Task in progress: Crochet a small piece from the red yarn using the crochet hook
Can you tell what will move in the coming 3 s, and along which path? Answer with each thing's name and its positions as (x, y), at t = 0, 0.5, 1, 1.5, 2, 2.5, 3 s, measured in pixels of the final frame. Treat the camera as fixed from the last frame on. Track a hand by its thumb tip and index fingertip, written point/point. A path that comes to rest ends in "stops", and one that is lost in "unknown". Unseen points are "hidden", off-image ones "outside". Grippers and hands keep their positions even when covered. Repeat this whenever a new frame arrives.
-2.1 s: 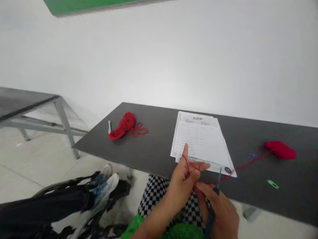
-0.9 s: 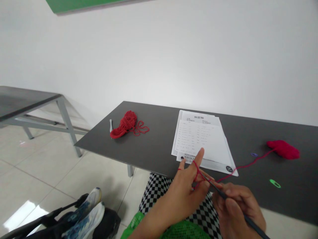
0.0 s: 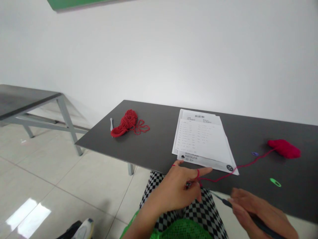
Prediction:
dark-handled crochet hook: (236, 206) (237, 207) (262, 199) (227, 198) (222, 198) (229, 211) (226, 205)
red working yarn strand: (200, 179) (202, 184) (198, 175) (199, 174) (202, 174) (198, 171) (199, 172)
left hand: (195, 187)/(213, 169) (200, 187)/(213, 161) (198, 177)/(205, 153) (199, 178)/(204, 153) (203, 173)/(199, 147) (205, 173)/(190, 141) (206, 177)/(195, 143)

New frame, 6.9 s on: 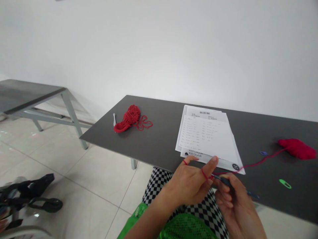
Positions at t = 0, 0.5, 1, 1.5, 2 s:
dark-handled crochet hook: hidden hidden hidden (252, 205) (245, 198)
red working yarn strand: (210, 177) (208, 174) (208, 171) (200, 174) (204, 178)
left hand: (208, 182)/(214, 156) (207, 180)/(212, 153) (208, 171)/(209, 150) (197, 172)/(216, 166) (201, 181)/(225, 181)

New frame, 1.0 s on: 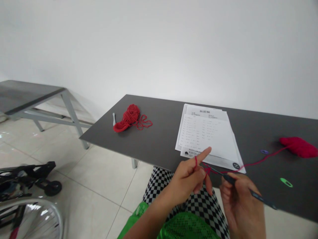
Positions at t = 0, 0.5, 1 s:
dark-handled crochet hook: hidden (252, 204) (245, 197)
red working yarn strand: (207, 170) (199, 173) (203, 177)
left hand: (207, 170)/(209, 149) (196, 171)/(216, 165) (200, 180)/(225, 180)

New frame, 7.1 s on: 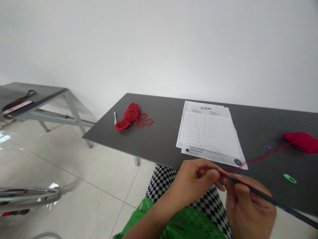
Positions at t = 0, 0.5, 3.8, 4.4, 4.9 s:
dark-handled crochet hook: (261, 195) (262, 193) (269, 200) (265, 201) (248, 188)
red working yarn strand: (219, 175) (217, 172) (227, 181) (225, 179) (215, 176)
left hand: (220, 172)/(226, 175) (210, 163)/(213, 151) (223, 196)/(234, 161) (235, 189)/(234, 161) (222, 187)/(223, 158)
right hand: (230, 179)/(228, 181) (238, 179)/(234, 178) (251, 193)/(253, 188) (245, 193)/(242, 184) (245, 185)/(238, 175)

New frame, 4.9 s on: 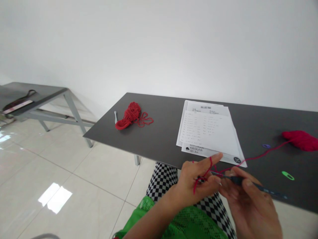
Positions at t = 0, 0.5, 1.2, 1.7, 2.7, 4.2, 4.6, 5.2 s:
dark-handled crochet hook: (246, 183) (231, 179) (229, 174) (230, 175) (265, 200) (270, 203) (271, 204) (266, 193)
red working yarn strand: (215, 172) (219, 177) (218, 172) (221, 173) (215, 175) (224, 184) (226, 187) (227, 181)
left hand: (221, 182)/(222, 155) (218, 184)/(229, 168) (219, 179)/(220, 154) (223, 185)/(229, 165) (208, 170)/(221, 157) (225, 181)/(232, 181) (230, 184)/(236, 183) (238, 193)/(219, 175)
right hand: (243, 180)/(237, 172) (236, 178)/(225, 172) (232, 176)/(223, 172) (232, 174)/(223, 171) (272, 204)/(264, 197) (285, 216)/(277, 210) (284, 214)/(278, 208) (266, 196)/(265, 190)

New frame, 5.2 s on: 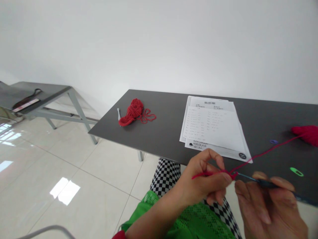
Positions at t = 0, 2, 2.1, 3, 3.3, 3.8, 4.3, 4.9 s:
dark-handled crochet hook: (273, 187) hidden (284, 180) (274, 189) (287, 196) (284, 207) (270, 218) (266, 226)
red working yarn strand: (233, 175) (229, 161) (230, 162) (225, 161) (226, 162) (231, 168) (236, 172) (235, 172)
green stitch marker: (297, 172) hidden (248, 166) (236, 172) (240, 172) (242, 182) (238, 180) (235, 179)
left hand: (244, 185)/(223, 169) (230, 161)/(223, 165) (232, 162)/(224, 166) (225, 159)/(216, 166) (225, 160)/(218, 168) (230, 167)/(223, 173) (234, 173)/(228, 175) (236, 172)/(224, 175)

